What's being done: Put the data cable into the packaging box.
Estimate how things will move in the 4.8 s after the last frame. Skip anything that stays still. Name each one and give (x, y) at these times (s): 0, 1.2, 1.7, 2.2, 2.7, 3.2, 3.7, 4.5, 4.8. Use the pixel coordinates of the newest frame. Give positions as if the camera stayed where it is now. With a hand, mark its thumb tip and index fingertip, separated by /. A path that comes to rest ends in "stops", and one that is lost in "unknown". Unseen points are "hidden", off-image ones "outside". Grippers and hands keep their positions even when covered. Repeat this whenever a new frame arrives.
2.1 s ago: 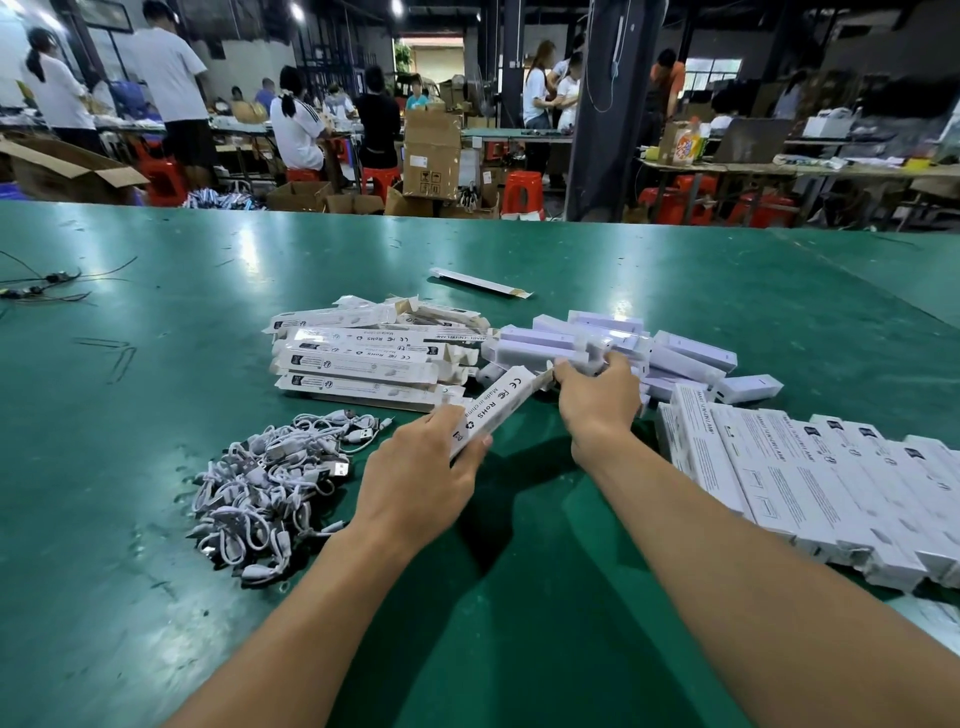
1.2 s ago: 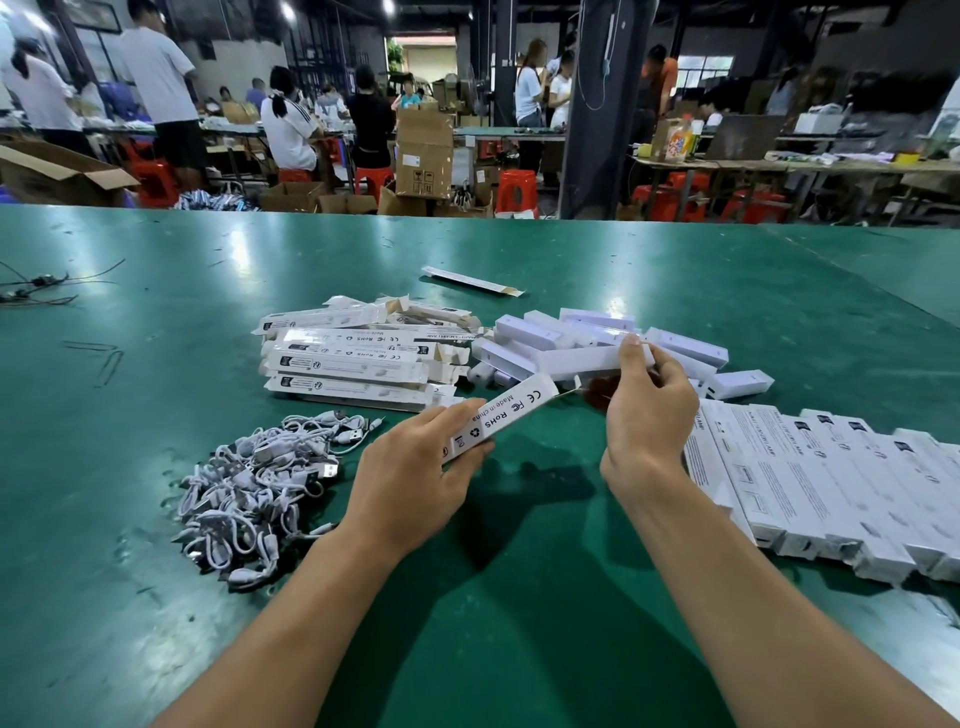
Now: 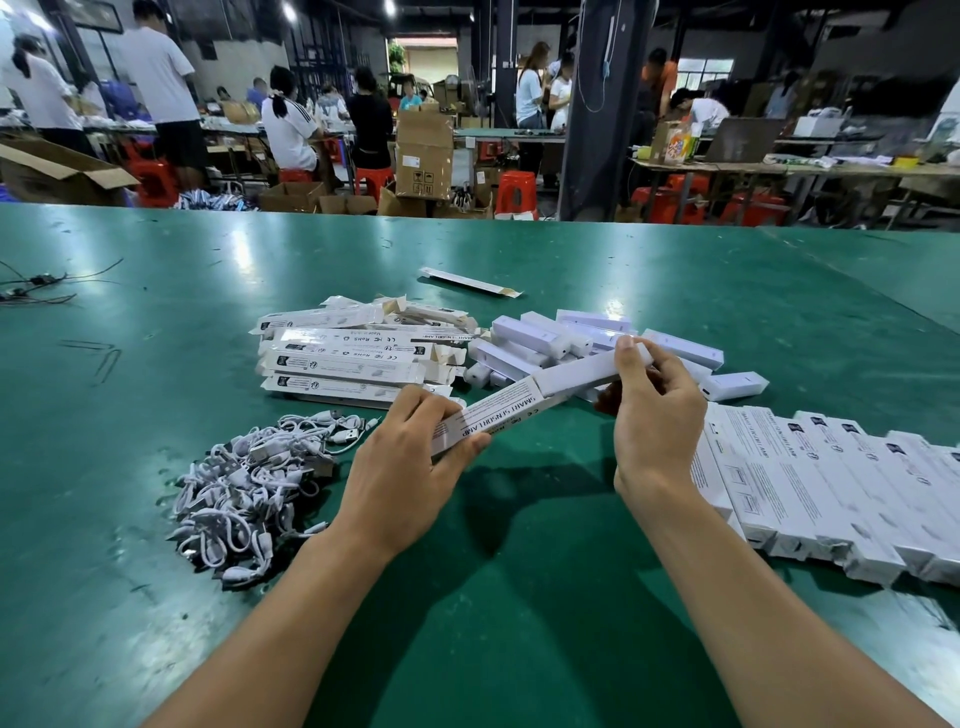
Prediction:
white printed packaging box: (477, 419) (470, 386) (471, 375) (405, 361) (440, 410) (458, 423) (461, 420) (493, 433) (496, 437)
coiled white data cable: hidden hidden hidden hidden (493, 426) (492, 439) (500, 431) (559, 391) (553, 397)
left hand: (487, 434)/(460, 418) (470, 397)/(450, 419) (460, 407)/(435, 382) (428, 390)/(401, 383) (482, 429)/(456, 399) (498, 454)/(466, 393) (503, 438)/(484, 407) (511, 450)/(495, 434) (509, 455)/(497, 420)
right hand: (627, 335)/(619, 339) (558, 368)/(540, 370) unknown

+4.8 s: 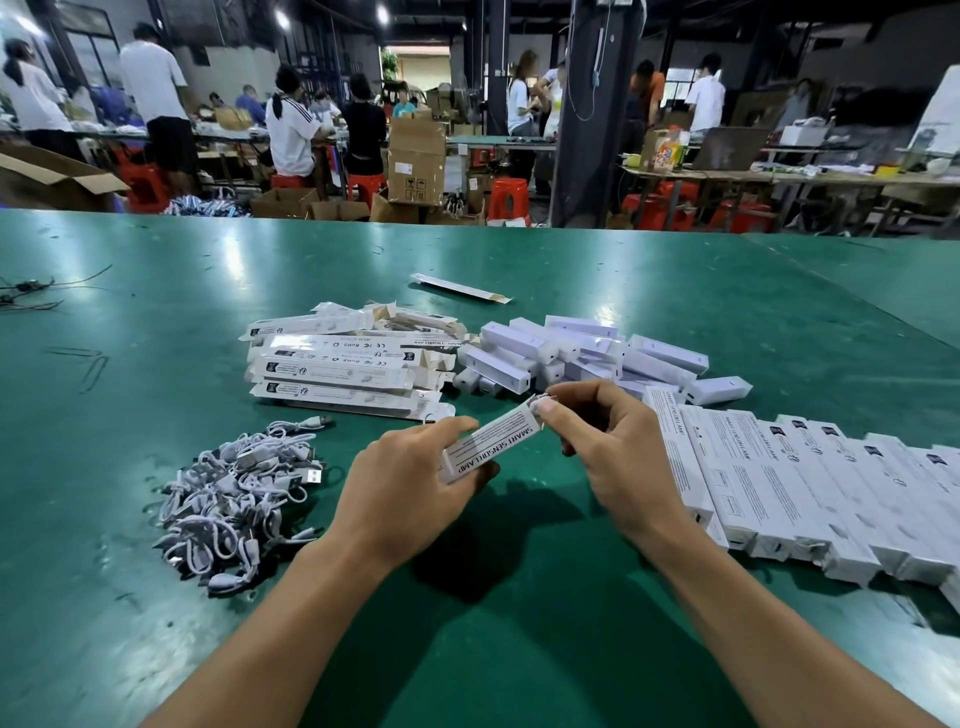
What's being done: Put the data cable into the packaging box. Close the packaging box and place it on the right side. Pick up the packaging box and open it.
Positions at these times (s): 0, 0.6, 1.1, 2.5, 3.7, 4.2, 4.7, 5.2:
white printed packaging box: (483, 443) (482, 439) (478, 440) (480, 438) (472, 438) (482, 452) (616, 434) (671, 459)
left hand: (496, 461)/(485, 425) (496, 459)/(488, 425) (500, 458)/(485, 421) (498, 450)/(475, 443) (486, 450)/(466, 446) (459, 395)/(510, 431) (477, 417)/(519, 461) (485, 426)/(520, 470)
right hand: (540, 400)/(544, 399) (542, 397)/(538, 395) (536, 397)/(514, 416) (532, 412)/(535, 375) (517, 428)/(523, 365) (464, 444)/(490, 388) (604, 424)/(626, 394) (610, 419)/(606, 401)

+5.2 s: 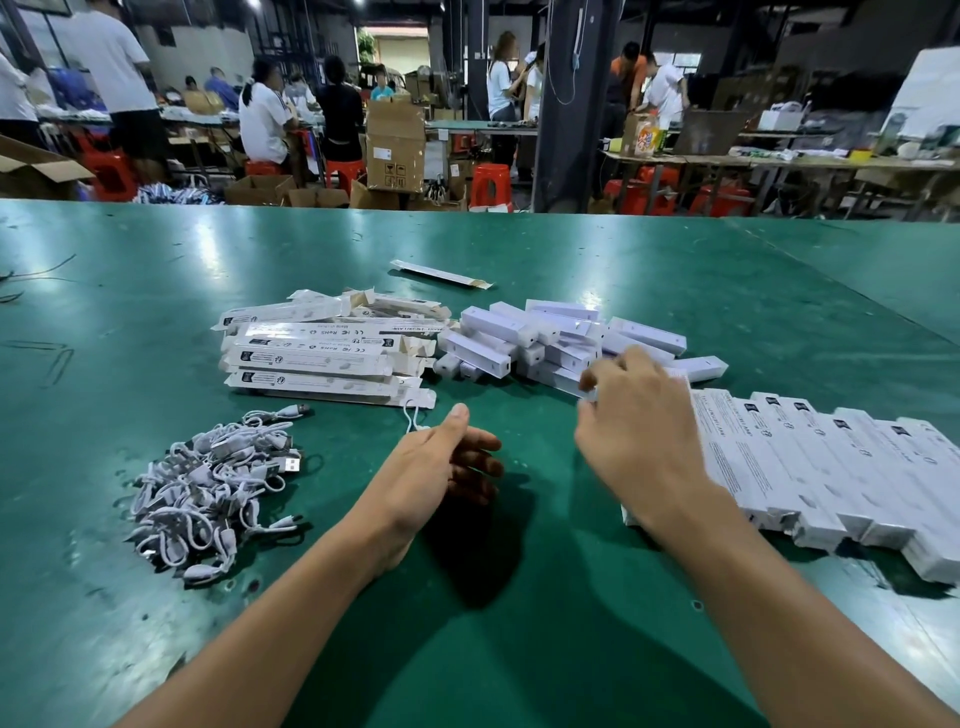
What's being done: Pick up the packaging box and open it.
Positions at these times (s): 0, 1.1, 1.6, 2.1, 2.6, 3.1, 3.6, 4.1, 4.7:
white printed packaging box: (324, 387) (324, 387) (357, 369) (423, 384) (409, 366) (394, 359) (409, 369) (412, 375) (415, 387)
left hand: (465, 408)/(501, 451) (411, 446)/(409, 426) (408, 417)/(404, 409) (417, 359)/(450, 395) (432, 375)/(454, 383) (427, 376)/(431, 375) (435, 380)/(441, 384) (434, 378)/(439, 389) (430, 374)/(441, 398)
right hand: (589, 398)/(585, 381) (412, 401)/(420, 396) (480, 360)/(480, 355) (460, 418)/(462, 410) (441, 430)/(473, 396) (452, 425)/(456, 417) (459, 430)/(483, 435) (456, 429)/(469, 428) (462, 437)/(463, 440)

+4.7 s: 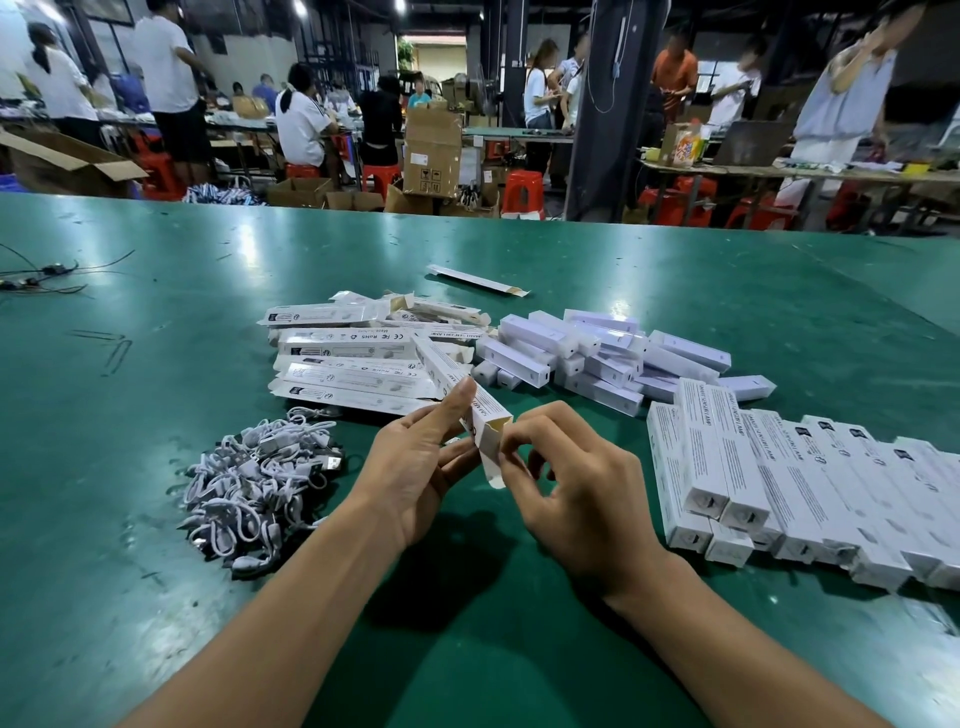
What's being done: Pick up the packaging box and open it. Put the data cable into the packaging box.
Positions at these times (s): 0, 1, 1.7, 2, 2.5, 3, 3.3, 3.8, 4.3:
white printed packaging box: (462, 395) (474, 398) (468, 402) (470, 407) (407, 376) (423, 371) (480, 376) (479, 394) (491, 412)
white rectangular light bar: (513, 362) (513, 362) (513, 362) (513, 362) (513, 362) (513, 362) (513, 362) (528, 358) (594, 369)
left hand: (476, 382)/(482, 406) (484, 386)/(496, 414) (489, 392)/(495, 421) (489, 398)/(492, 423) (447, 400)/(431, 384) (431, 376)/(426, 395) (472, 396)/(459, 421) (472, 418)/(456, 393) (486, 432)/(469, 407)
right hand: (506, 447)/(507, 451) (495, 437)/(505, 415) (512, 429)/(512, 419) (507, 435)/(498, 422) (493, 460)/(494, 457) (487, 451)/(492, 436) (536, 384)/(547, 366) (548, 368)/(556, 368) (650, 349)/(637, 352)

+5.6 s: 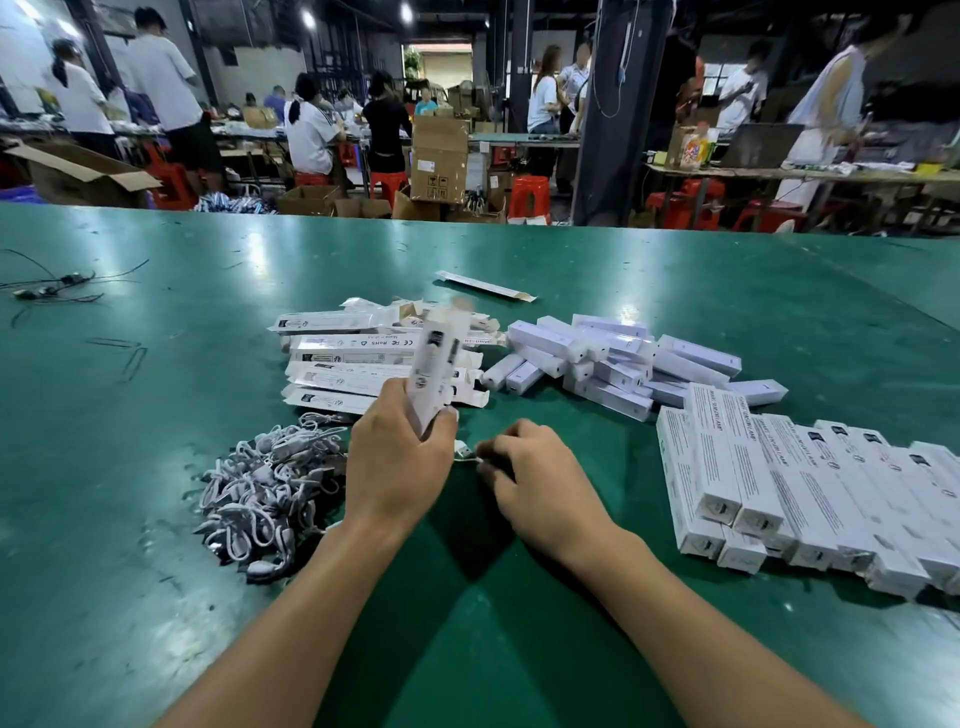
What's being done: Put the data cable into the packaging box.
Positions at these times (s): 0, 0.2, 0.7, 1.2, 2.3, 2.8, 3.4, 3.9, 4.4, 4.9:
white printed packaging box: (432, 375) (433, 391) (424, 415) (423, 410) (533, 389) (530, 380) (425, 369) (458, 430) (460, 432) (489, 406)
loose white data cable: (466, 453) (466, 445) (468, 454) (463, 464) (400, 417) stops
coiled white data cable: hidden hidden hidden hidden hidden hidden (481, 410) (508, 434) (516, 425) (578, 376)
left hand: (452, 408)/(426, 413) (448, 426)/(423, 418) (458, 442)/(452, 419) (459, 415)/(454, 399) (504, 451)/(498, 398) (497, 433)/(494, 377) (451, 407)/(429, 396) (508, 427)/(485, 415) (507, 417)/(506, 413) (504, 424)/(469, 424)
right hand: (484, 460)/(477, 444) (501, 452)/(491, 447) (476, 487)/(486, 459) (489, 474)/(486, 463) unknown

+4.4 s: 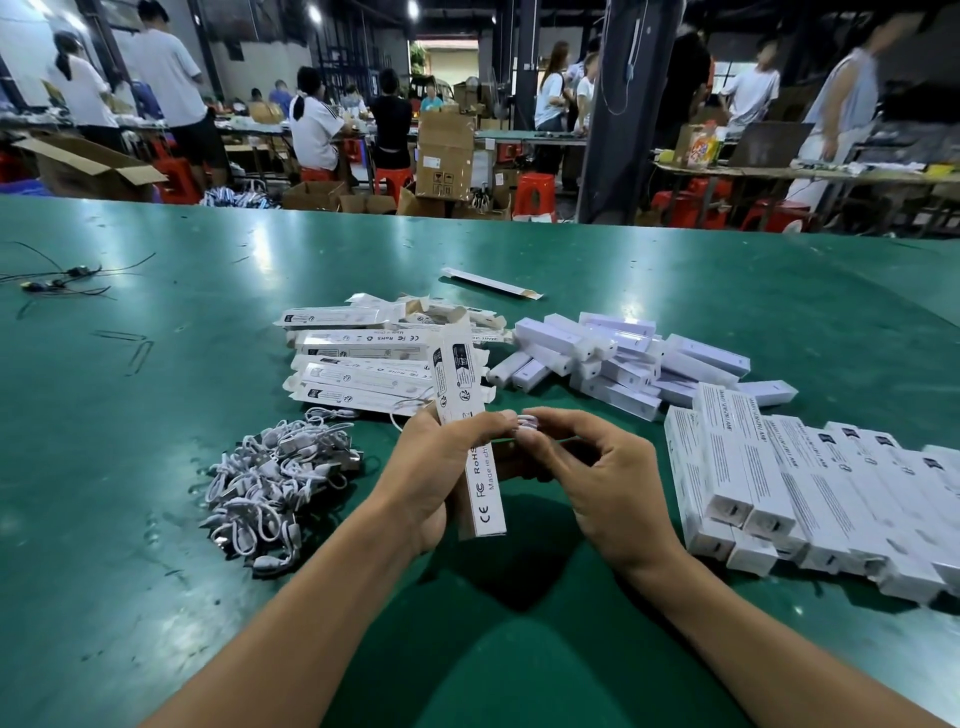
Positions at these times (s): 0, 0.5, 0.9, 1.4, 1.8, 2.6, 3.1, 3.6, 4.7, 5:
white printed packaging box: (468, 429) (497, 404) (517, 425) (516, 432) (520, 427) (517, 431) (517, 428) (519, 410) (506, 417) (508, 413)
coiled white data cable: (525, 423) (588, 374) (577, 388) hidden hidden hidden hidden hidden hidden hidden
left hand: (516, 415)/(515, 410) (512, 422)/(477, 421) (522, 440)/(507, 421) (522, 450)/(518, 403) (528, 451)/(518, 405) (526, 447)/(515, 408) (532, 446)/(518, 400) (538, 436)/(509, 404) (517, 431)/(495, 401) (523, 429)/(503, 400)
right hand: (525, 436)/(524, 416) (600, 378)/(588, 362) (593, 391)/(586, 374) (569, 402)/(570, 399) (562, 411)/(565, 382) (552, 415)/(555, 399) (559, 406)/(571, 386) (566, 399)/(570, 369) (517, 437)/(555, 408) (541, 418)/(564, 374)

